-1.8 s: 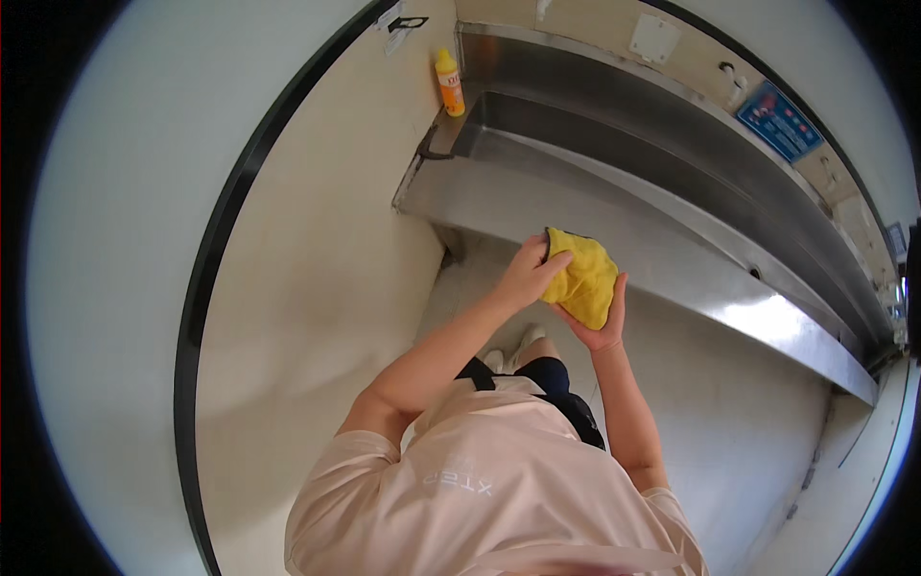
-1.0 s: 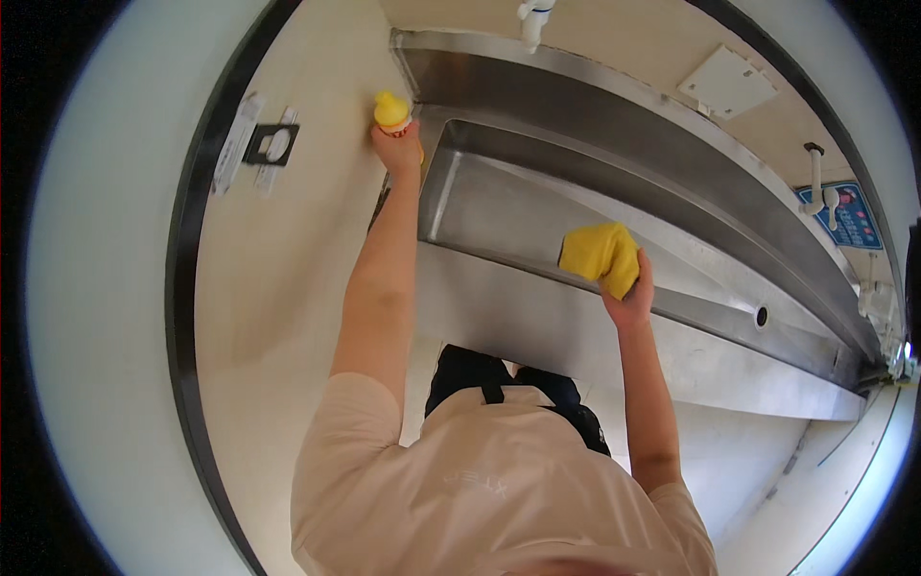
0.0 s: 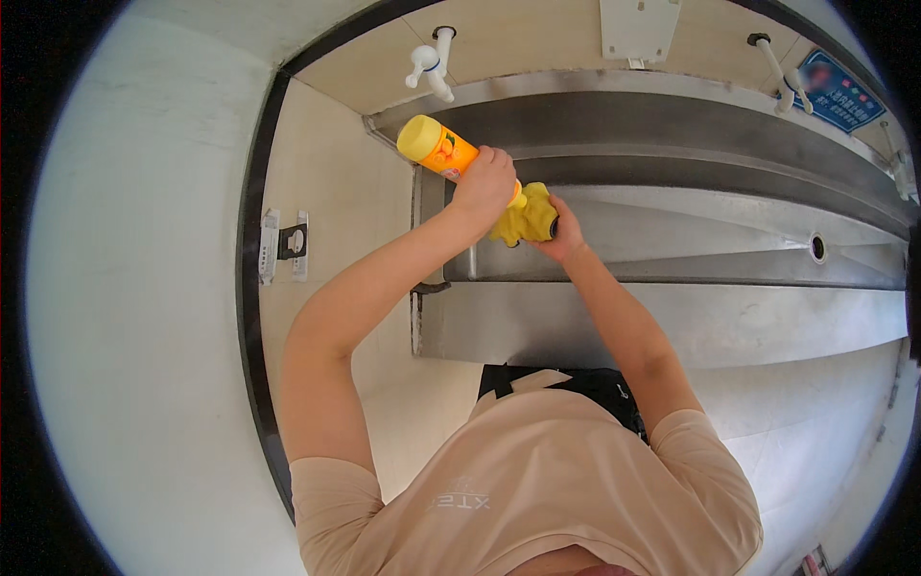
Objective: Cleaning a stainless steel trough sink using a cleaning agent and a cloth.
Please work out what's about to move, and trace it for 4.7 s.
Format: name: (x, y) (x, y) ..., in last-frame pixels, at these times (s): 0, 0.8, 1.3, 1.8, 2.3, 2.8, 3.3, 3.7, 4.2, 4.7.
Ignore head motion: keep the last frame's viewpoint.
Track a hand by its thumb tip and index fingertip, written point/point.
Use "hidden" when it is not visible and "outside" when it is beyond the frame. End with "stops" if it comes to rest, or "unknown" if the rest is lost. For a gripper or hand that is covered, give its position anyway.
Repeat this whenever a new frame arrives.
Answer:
yellow and dark gray cloth: (530, 217) (525, 163) (468, 61) (503, 137) (494, 131) (492, 130) (472, 159) (493, 139) (473, 137) (455, 158)
yellow and orange detergent bottle: (462, 161) (417, 204) (400, 197) (398, 199) (399, 187) (404, 189) (397, 195) stops
white faucet handle: (419, 68) (419, 68) (440, 59) (436, 66) stops
left hand: (498, 184)/(498, 175) (451, 211)/(436, 185) (424, 194)/(404, 191) (423, 192)/(399, 196) (418, 194)/(407, 214) (424, 194)/(427, 200) (441, 143)/(458, 131) (487, 151)/(500, 141) (471, 143)/(486, 135) (444, 143)/(458, 144)
right hand: (551, 197)/(530, 196) (539, 133)/(532, 134) (457, 68)/(472, 31) (507, 117)/(511, 114) (495, 104)/(492, 106) (496, 95)/(495, 102) (475, 145)/(492, 138) (488, 143)/(495, 120) (480, 134)/(486, 110) (459, 154)/(456, 152)

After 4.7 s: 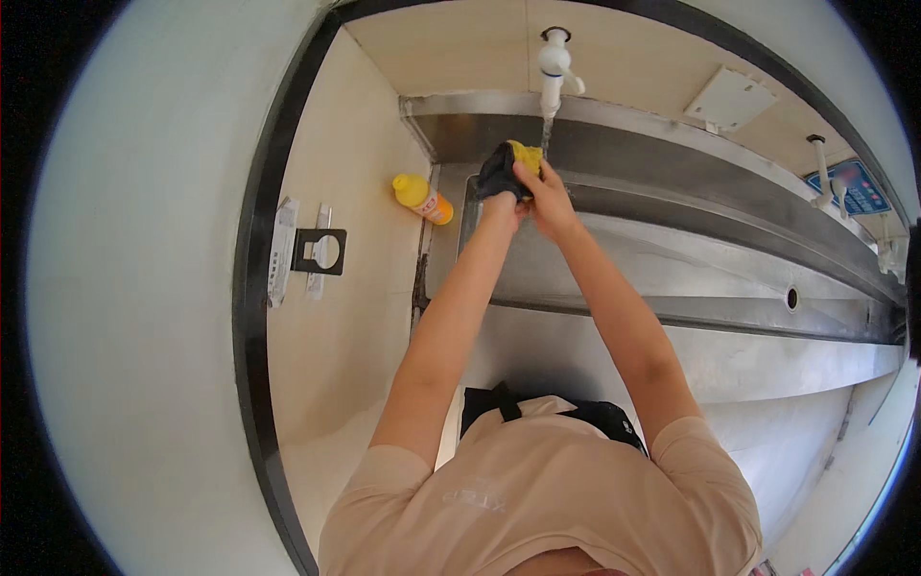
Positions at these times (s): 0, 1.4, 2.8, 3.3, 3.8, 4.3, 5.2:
yellow and dark gray cloth: (508, 170) (551, 225) (571, 195) stops
yellow and orange detergent bottle: (424, 200) (515, 175) (534, 183) stops
left hand: (499, 151)/(512, 155) (534, 190)/(537, 183) (544, 199)/(528, 172) (546, 202)/(530, 170) (544, 201)/(528, 167) stops
right hand: (517, 168)/(508, 163) (575, 204)/(552, 204) (600, 180)/(575, 178) stops

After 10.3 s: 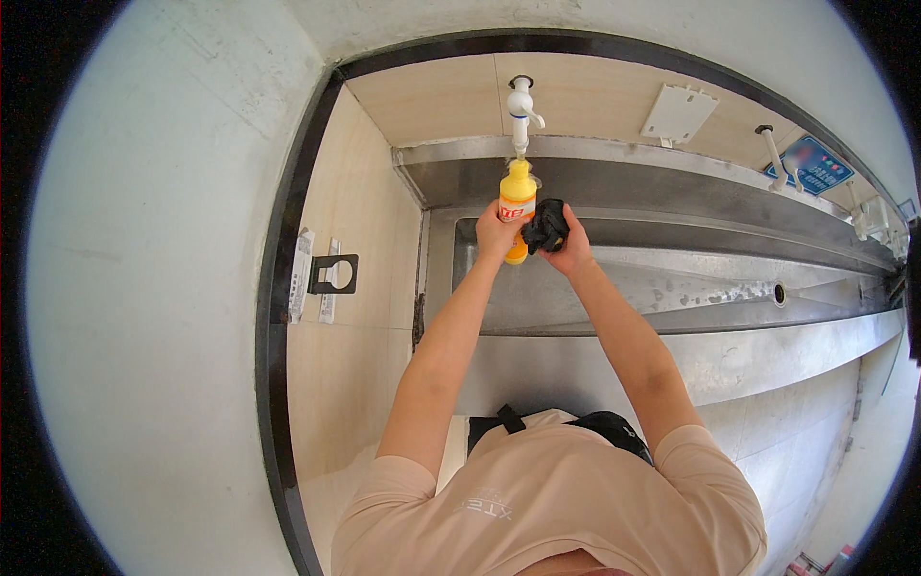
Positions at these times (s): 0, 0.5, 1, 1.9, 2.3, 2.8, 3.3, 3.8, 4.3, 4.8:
yellow and dark gray cloth: (545, 226) (549, 224) (546, 218) (566, 254) (556, 239) (541, 213) (531, 187) (573, 210) (570, 209) (536, 191)
yellow and orange detergent bottle: (517, 210) (518, 208) (505, 206) (523, 233) (493, 249) (417, 241) stops
left hand: (526, 220)/(513, 205) (528, 219)/(515, 200) (513, 223)/(500, 196) (528, 234)/(530, 225) (486, 267)/(483, 237) (423, 245)/(406, 236) (414, 253)/(419, 260) (459, 203)/(496, 189) (517, 164)/(526, 159) (533, 205)/(540, 195)
right hand: (567, 206)/(545, 207) (569, 206)/(548, 207) (569, 200)/(549, 201) (590, 239)/(567, 236) (570, 222)/(554, 221) (549, 186)/(538, 196) (545, 170)/(535, 170) (596, 193)/(579, 193) (588, 193)/(569, 185) (551, 196)/(546, 172)

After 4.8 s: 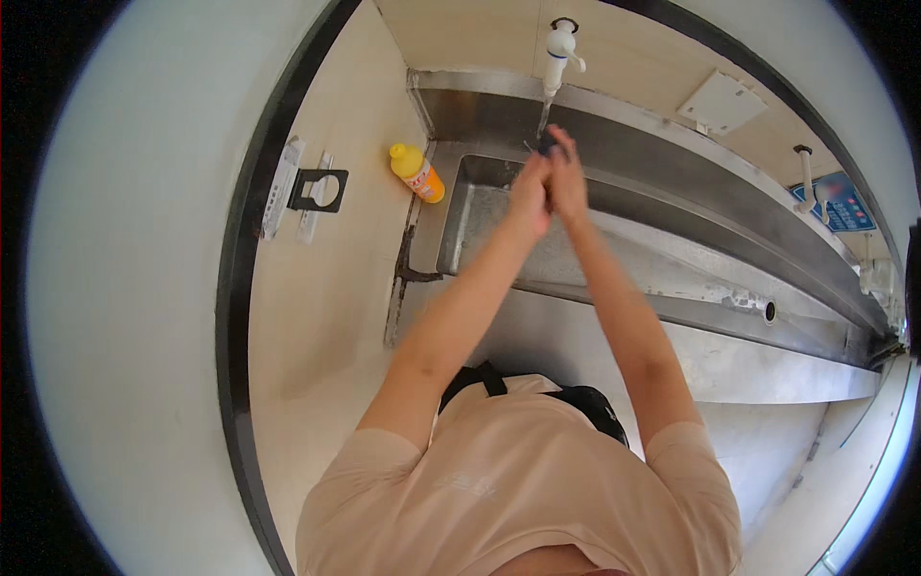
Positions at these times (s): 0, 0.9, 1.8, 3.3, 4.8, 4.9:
yellow and dark gray cloth: (547, 143) (518, 149) (536, 177) (520, 136) (523, 150) (528, 144)
left hand: (542, 155)/(550, 147) (514, 137)/(528, 130) (521, 163)/(538, 161) (488, 92)/(503, 86) (523, 147)/(523, 131) (500, 156)/(494, 148)
right hand: (562, 151)/(562, 125) (523, 162)/(527, 134) (547, 143)/(558, 121) (542, 139)/(534, 128) (556, 137)/(556, 131) (561, 121)/(564, 110)

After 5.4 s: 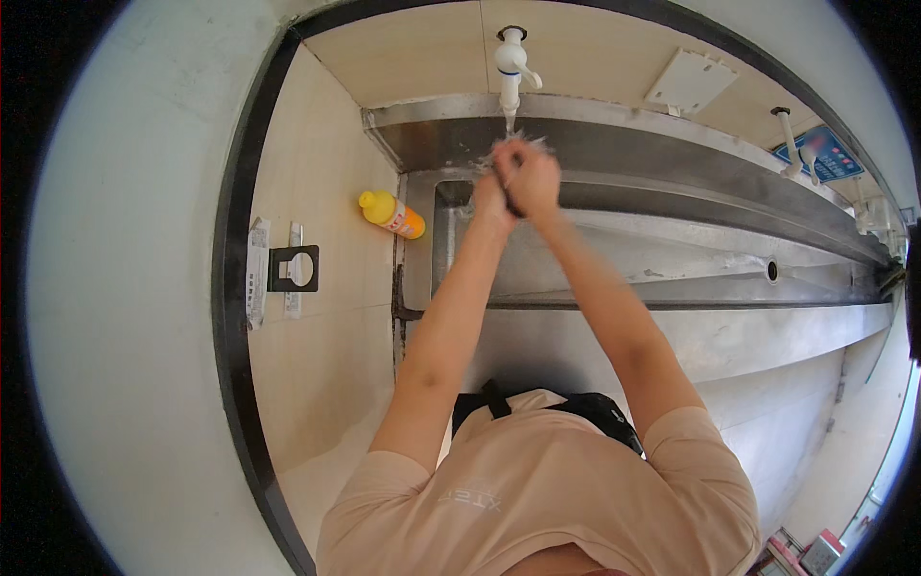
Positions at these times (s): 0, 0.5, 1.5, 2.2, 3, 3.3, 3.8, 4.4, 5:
yellow and dark gray cloth: (509, 187) (488, 159) (520, 171) (556, 209) (560, 217) (545, 194) (542, 201) (489, 191) (535, 194)
yellow and orange detergent bottle: (393, 215) (393, 215) (388, 217) (479, 208) (506, 191) (443, 200) (396, 200) (387, 203) (387, 203)
left hand: (492, 156)/(511, 155) (473, 150)/(491, 157) (407, 226)/(378, 233) (488, 214)/(493, 182) (512, 193)/(522, 180) (451, 225)/(435, 199) (408, 201)/(387, 201) (438, 182)/(448, 178) (535, 188)/(540, 176)
right hand: (498, 159)/(504, 157) (472, 170)/(478, 173) (528, 150)/(518, 146) (580, 196)/(557, 183) (580, 199)/(566, 188) (561, 177)/(551, 167) (548, 176)/(539, 184) (510, 166)/(494, 162) (542, 177)/(549, 152)

